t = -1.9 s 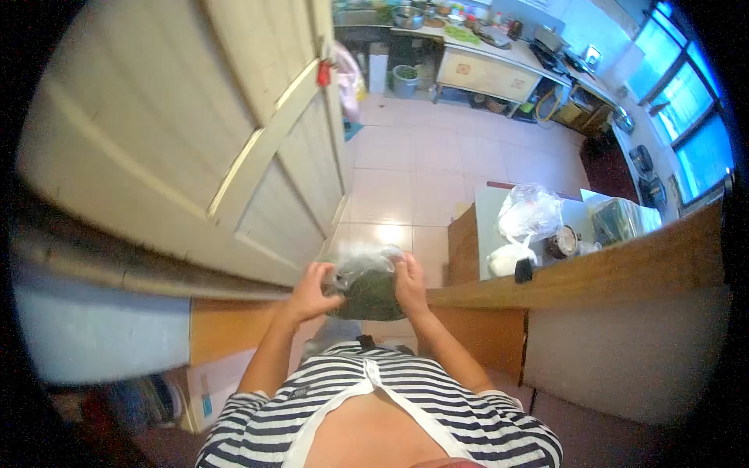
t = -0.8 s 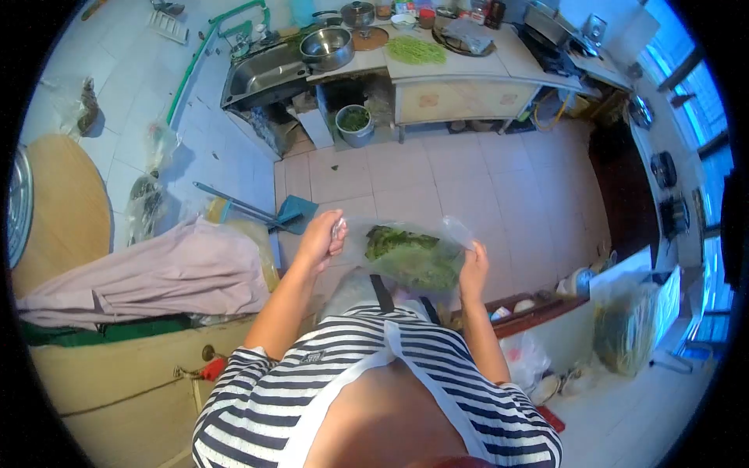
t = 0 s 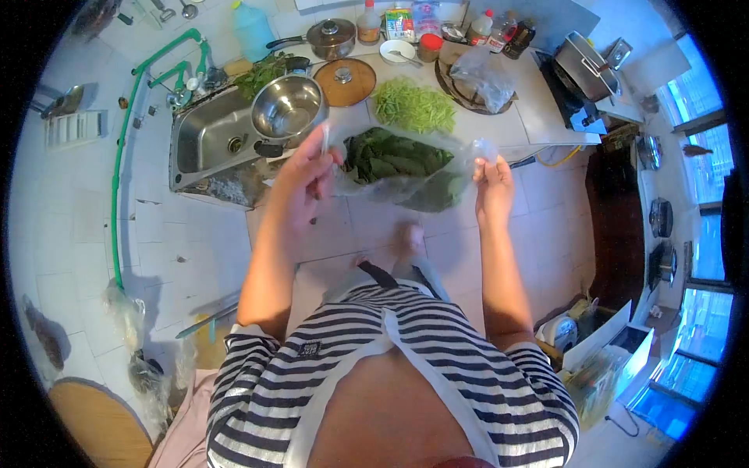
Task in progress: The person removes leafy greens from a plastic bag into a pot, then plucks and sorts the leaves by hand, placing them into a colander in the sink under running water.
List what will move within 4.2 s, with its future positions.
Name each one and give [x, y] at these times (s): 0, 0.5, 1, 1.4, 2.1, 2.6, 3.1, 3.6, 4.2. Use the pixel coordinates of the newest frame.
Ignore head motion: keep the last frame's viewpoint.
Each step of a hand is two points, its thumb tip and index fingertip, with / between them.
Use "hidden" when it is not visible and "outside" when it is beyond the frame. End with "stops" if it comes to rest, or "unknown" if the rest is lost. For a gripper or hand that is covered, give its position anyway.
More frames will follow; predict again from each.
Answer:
clear plastic bag of greens: [404, 167] [423, 35] [384, 34] [377, 70] [389, 66] [390, 56] stops
handful of leafy greens: hidden hidden hidden hidden hidden hidden [376, 120] [415, 134] [389, 138]
left hand: [327, 159]/[332, 127] [348, 62]/[333, 48] [343, 82]/[330, 72] [339, 120]/[336, 99] [371, 111]/[356, 90] [392, 90]/[377, 75] [337, 114]/[341, 108] [399, 118]/[407, 117] [375, 113]/[370, 122]
right hand: [488, 162]/[485, 151] [455, 55]/[449, 47] [376, 66]/[367, 61] [418, 106]/[416, 97] [400, 118]/[401, 119] [387, 84]/[383, 84] [402, 116]/[401, 117] [393, 72]/[394, 79] [397, 98]/[389, 91]

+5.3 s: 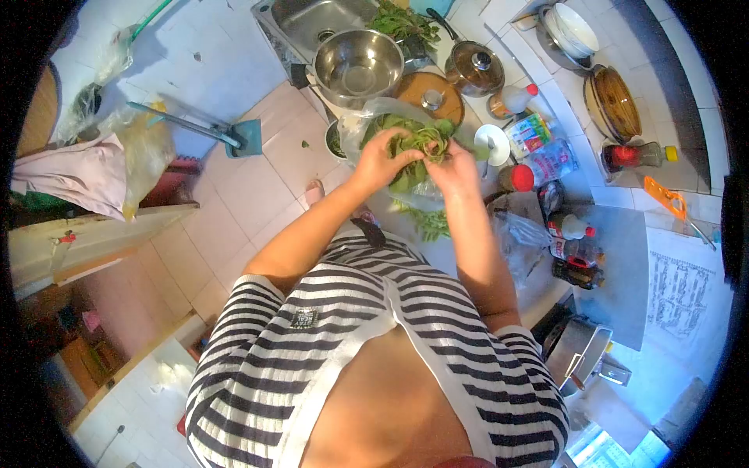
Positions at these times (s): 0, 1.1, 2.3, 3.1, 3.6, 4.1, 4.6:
clear plastic bag of greens: [400, 146] [400, 146] [400, 146] [400, 146] [410, 153] [407, 147] [416, 146]
handful of leafy greens: [419, 150] [385, 142] [354, 161] [353, 58] [360, 65] stops
handful of leafy greens: hidden hidden hidden hidden [427, 158] [432, 149] [468, 144]
left hand: [420, 162]/[408, 131] [373, 114]/[389, 115] [336, 122]/[377, 102] [319, 30]/[336, 31] [392, 156]/[396, 151] [393, 158]/[395, 150] [409, 153]/[412, 149]
right hand: [447, 137]/[439, 127] [388, 154]/[390, 144] [416, 177]/[417, 179] [423, 191]/[421, 184] [422, 176]/[416, 169] [455, 159]/[453, 147] [486, 150]/[470, 140]

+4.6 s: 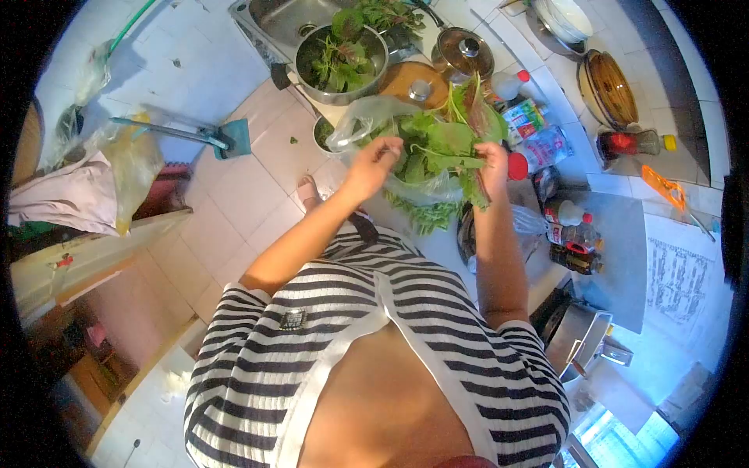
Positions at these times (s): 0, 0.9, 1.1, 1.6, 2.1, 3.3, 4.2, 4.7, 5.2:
clear plastic bag of greens: [404, 146] [370, 143] [376, 143] [387, 140] [393, 151] [389, 149] [384, 142] [407, 156] [417, 190]
handful of leafy greens: [459, 138] [337, 53] [337, 56] [337, 56] [337, 56] hidden hidden hidden hidden
handful of leafy greens: hidden hidden hidden [397, 137] [421, 149] [347, 33] [338, 56] stops
left hand: [397, 152]/[400, 147] [340, 117]/[338, 115] [345, 109]/[350, 107] [353, 99]/[354, 83] [361, 112]/[365, 89] [308, 18]/[329, 28] [346, 141]/[340, 110] [344, 153]/[363, 115] [388, 153]/[390, 124]
right hand: [478, 144]/[461, 134] [377, 39]/[373, 42] [377, 92]/[372, 95] [393, 150]/[388, 140] [447, 159]/[451, 145] [372, 9]/[360, 13] [390, 160]/[382, 148] [418, 142]/[422, 136] [411, 132]/[404, 129]

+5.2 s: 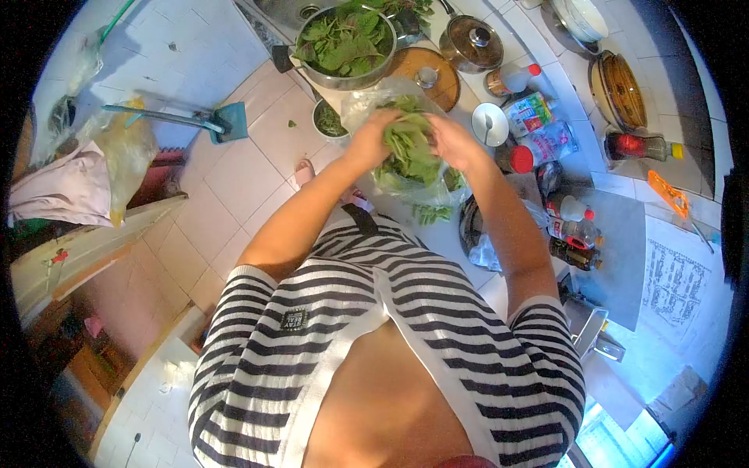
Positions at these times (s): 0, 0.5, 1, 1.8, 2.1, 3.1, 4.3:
handful of leafy greens: [410, 143] [404, 124] [418, 128] [426, 136] [424, 129] outside [350, 35]
left hand: [395, 143]/[400, 112] [388, 137]/[395, 123] [381, 127]/[401, 108] [390, 119]/[403, 119] [397, 100]/[413, 111] [316, 17]/[327, 17] [363, 117]/[352, 90]
right hand: [421, 122]/[413, 118] [420, 131]/[429, 116] [442, 125]/[443, 106] [462, 112]/[448, 108] [442, 128]/[437, 112] [370, 5]/[375, 6] [455, 140]/[441, 119]

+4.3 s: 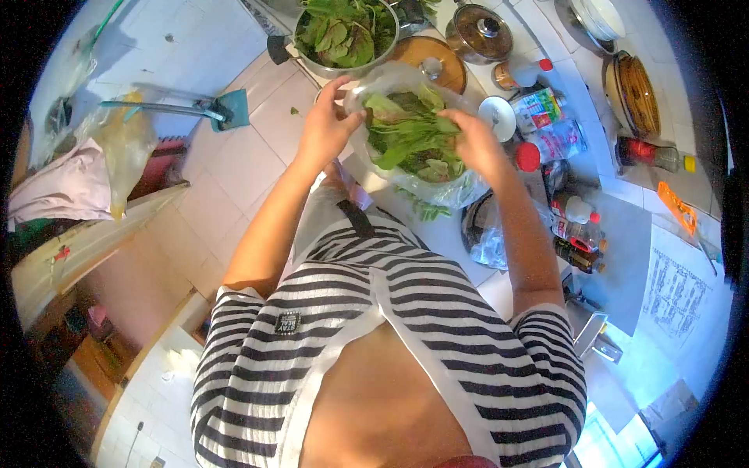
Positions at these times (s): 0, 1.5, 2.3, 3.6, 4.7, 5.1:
clear plastic bag of greens: [415, 135] [422, 159] stops
handful of leafy greens: [415, 135] [468, 105] outside [339, 14] [332, 18] [336, 25]
left hand: [359, 114]/[348, 85] [419, 130]/[404, 101] outside [329, 21]/[326, 20] [254, 70]/[256, 67] [301, 79]/[304, 81]
right hand: [458, 139]/[443, 117] [510, 85]/[480, 74] outside [369, 30]/[362, 19] [372, 22]/[370, 1] [375, 24]/[373, 10]

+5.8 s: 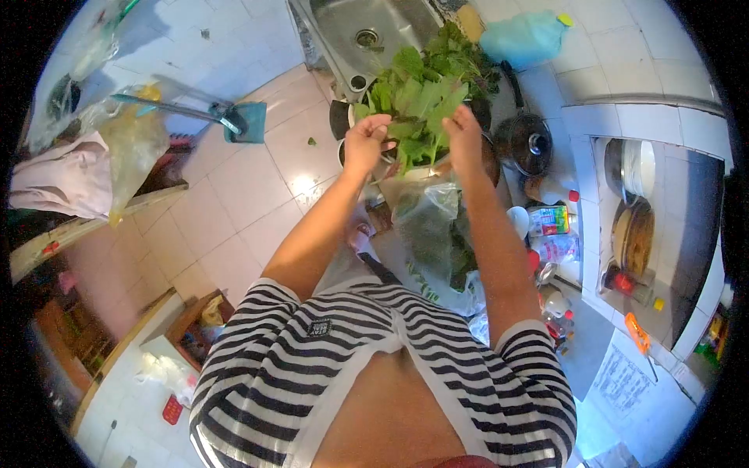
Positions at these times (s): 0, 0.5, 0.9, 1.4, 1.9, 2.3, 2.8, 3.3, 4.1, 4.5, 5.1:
clear plastic bag of greens: [435, 240] [435, 240] [435, 240] [435, 240] [435, 240] [435, 240] [435, 240] [435, 240] [445, 246] [453, 253] [465, 286]
handful of leafy greens: [415, 108] [405, 107] [407, 113] [410, 107] [403, 105] [431, 111] [431, 111] [416, 107] [423, 127] stops
handful of leafy greens: hidden hidden hidden hidden hidden hidden hidden hidden hidden [443, 249] [476, 257]
small green leaf: hidden [336, 126] [349, 153] hidden hidden hidden hidden hidden hidden hidden hidden
left hand: [384, 126]/[388, 119] [321, 131]/[324, 124] [343, 156]/[340, 149] [341, 155]/[344, 148] [372, 138]/[371, 122] [385, 113]/[383, 96] [366, 116]/[359, 108] [390, 120]/[378, 106] [438, 249]/[438, 233] [447, 228]/[449, 204] [445, 220]/[449, 218]
right hand: [443, 121]/[451, 105] [411, 152]/[419, 133] [447, 129]/[448, 120] [447, 125]/[445, 116] [416, 111]/[425, 97] [463, 125]/[470, 115] [463, 129]/[473, 118] [436, 132]/[447, 113] [442, 267]/[454, 235] [455, 262]/[454, 241] [494, 276]/[487, 253]

